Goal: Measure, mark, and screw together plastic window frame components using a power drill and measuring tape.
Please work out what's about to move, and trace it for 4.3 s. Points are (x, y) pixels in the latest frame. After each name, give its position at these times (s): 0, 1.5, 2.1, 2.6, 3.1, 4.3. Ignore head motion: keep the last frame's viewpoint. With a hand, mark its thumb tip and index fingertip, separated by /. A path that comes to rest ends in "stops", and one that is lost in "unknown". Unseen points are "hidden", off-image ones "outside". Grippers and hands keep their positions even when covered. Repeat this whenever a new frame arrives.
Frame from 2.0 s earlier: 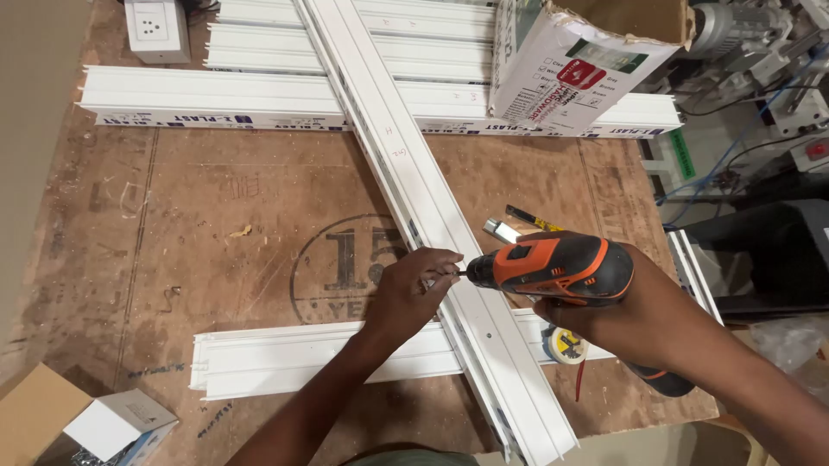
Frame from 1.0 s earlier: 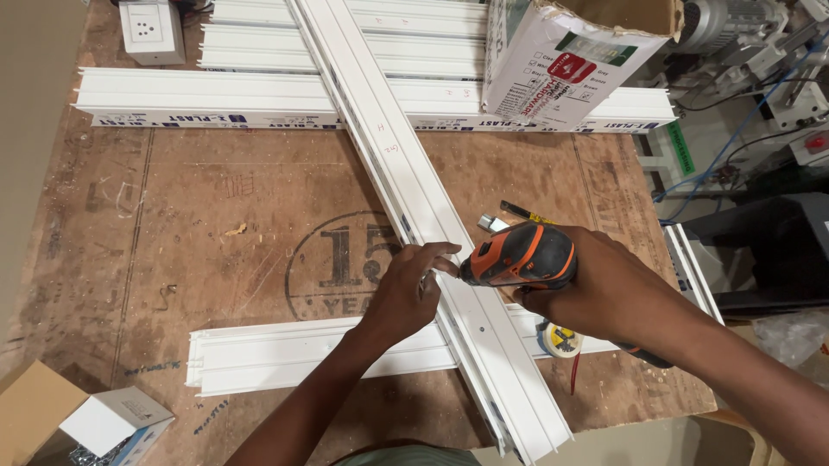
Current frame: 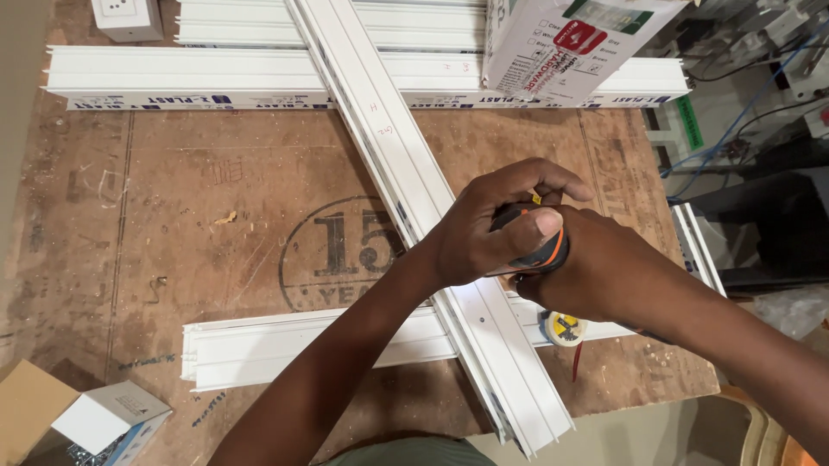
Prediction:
orange and black cordless drill: (538, 243) (530, 241) (521, 258) (564, 214) (634, 278) (647, 290)
long white plastic frame profile: (373, 106) (373, 106) (373, 106) (373, 106) (383, 85) (376, 83)
left hand: (550, 222)/(573, 204) (538, 225)/(561, 208) (525, 244)/(546, 214) (435, 196)/(414, 163) (450, 248)/(391, 199) (439, 225)/(366, 196)
right hand: (514, 289)/(518, 261) (519, 294)/(510, 251) (512, 290)/(502, 247) (544, 262)/(532, 223) (630, 311)/(634, 241) (554, 348)/(561, 338)

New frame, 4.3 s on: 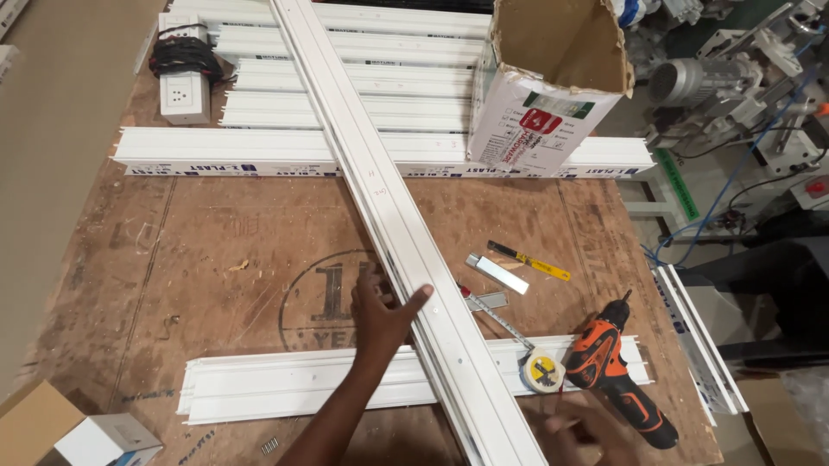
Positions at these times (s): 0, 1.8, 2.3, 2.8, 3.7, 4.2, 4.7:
grey metal reinforcement strip: (487, 302) (487, 302) (487, 302) (487, 302) (490, 301) (505, 288) (601, 455)
left hand: (430, 291)/(368, 265) (408, 252)/(395, 249) (409, 235)/(398, 234) (397, 249)/(390, 235) (385, 302)/(362, 267) (425, 263)/(371, 236) (421, 262)/(381, 230)

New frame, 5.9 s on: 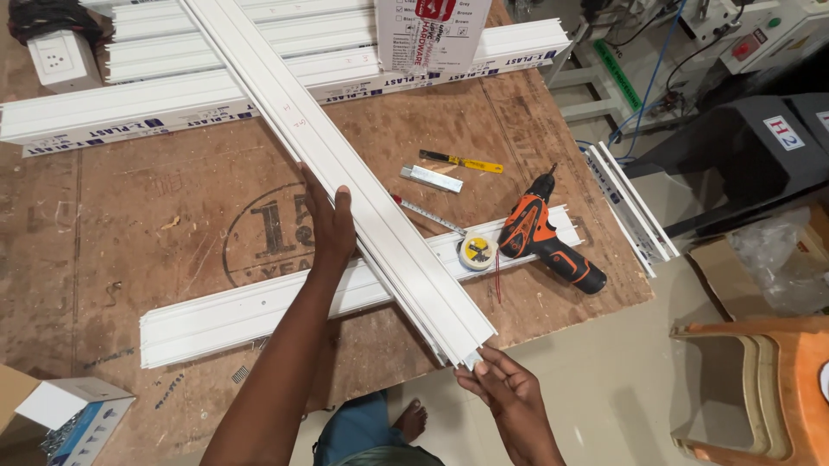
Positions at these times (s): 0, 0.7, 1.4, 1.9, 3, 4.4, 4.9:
small tape measure: (477, 251) (477, 251) (477, 251) (477, 251) (541, 350) (567, 460) (567, 457)
right hand: (481, 365)/(474, 350) (476, 359)/(473, 350) (475, 357)/(478, 351) (527, 305)/(531, 298) (532, 374)/(544, 311) (564, 465)/(549, 434) (569, 455)/(551, 428)

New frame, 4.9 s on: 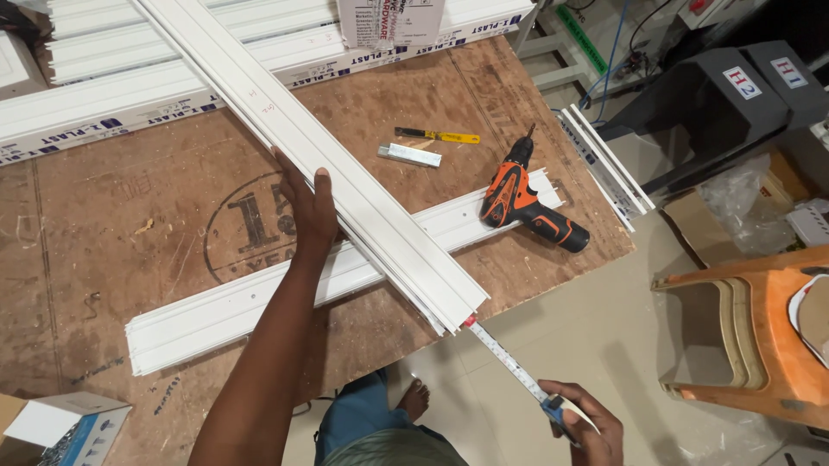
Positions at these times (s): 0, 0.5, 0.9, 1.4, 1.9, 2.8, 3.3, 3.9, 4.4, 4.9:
small tape measure: (565, 414) (527, 382) (498, 350) (490, 340) (495, 339) (500, 349) (556, 394) (610, 368) (479, 224) (502, 348)
small metal screw: hidden hidden hidden hidden hidden hidden hidden hidden (329, 351) (306, 291)
left hand: (321, 171)/(276, 149) (322, 171)/(276, 151) (325, 172)/(276, 151) (325, 172)/(276, 154) (227, 277)/(231, 259) (274, 359)/(272, 353) (267, 357)/(264, 355) (336, 345)/(339, 334) (344, 344)/(347, 331) (323, 285)/(326, 273)
right hand: (567, 411)/(547, 390) (527, 377)/(510, 353) (498, 347)/(504, 312) (488, 332)/(499, 303) (494, 331)/(507, 299) (502, 343)/(516, 312) (564, 381)/(540, 363) (599, 365)/(612, 336) (456, 236)/(472, 199) (499, 328)/(511, 290)

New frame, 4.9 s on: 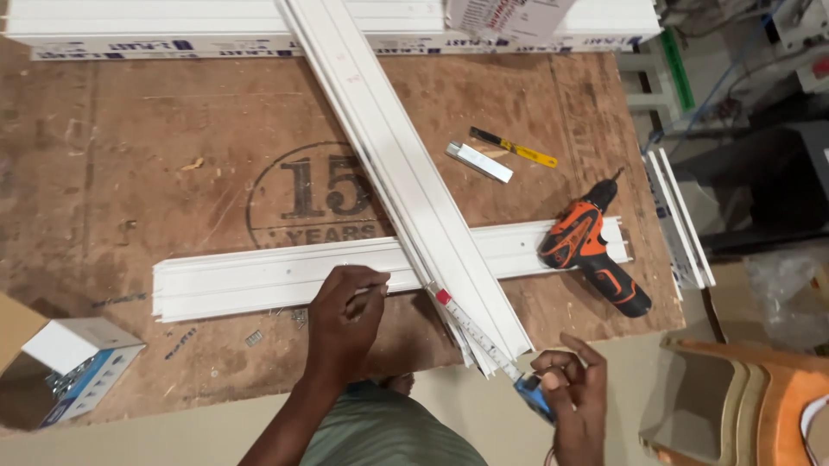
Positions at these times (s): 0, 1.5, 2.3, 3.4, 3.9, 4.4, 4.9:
orange and black cordless drill: (582, 241) (582, 241) (582, 241) hidden hidden (610, 229) (550, 237)
small tape measure: (538, 393) (521, 379) (518, 379) hidden hidden (506, 240) hidden
small metal screw: (364, 291) (445, 242) (441, 241) hidden hidden hidden (437, 232)
left hand: (382, 290)/(387, 278) (440, 249)/(444, 214) (438, 249)/(438, 204) unknown

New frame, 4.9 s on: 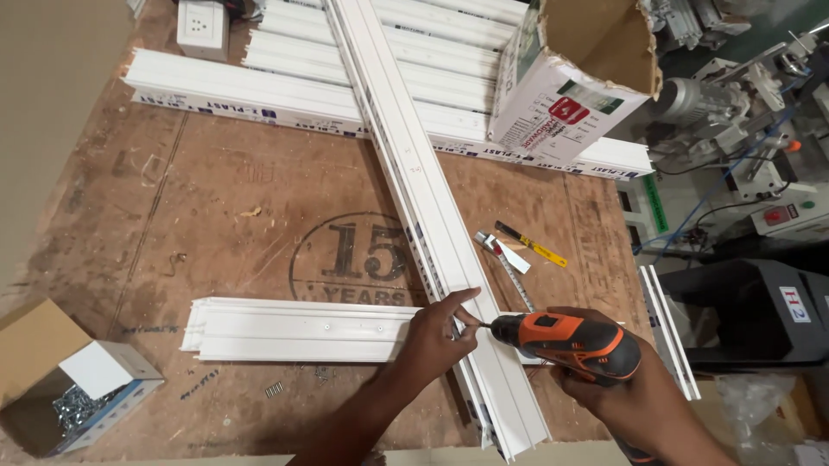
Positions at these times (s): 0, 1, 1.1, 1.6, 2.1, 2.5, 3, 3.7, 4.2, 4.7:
orange and black cordless drill: (580, 346) (555, 329) (568, 334) (569, 333) (560, 330) (555, 327) (552, 323) (550, 317) stops
left hand: (472, 340)/(478, 290) (541, 297)/(550, 246) (587, 322)/(597, 269) (581, 312)/(606, 286) (566, 304)/(592, 268) (559, 299)/(586, 268) (553, 292)/(581, 268) (550, 290)/(575, 256) (544, 284)/(565, 259) (544, 286)/(571, 259)
right hand: (553, 375)/(551, 320) (538, 368)/(528, 328) (539, 374)/(540, 341) (537, 371)/(544, 341) (533, 369)/(545, 345) (533, 369)/(539, 342) (536, 367)/(542, 344) (527, 360)/(538, 335) (525, 358)/(535, 329) (527, 359)/(536, 336)

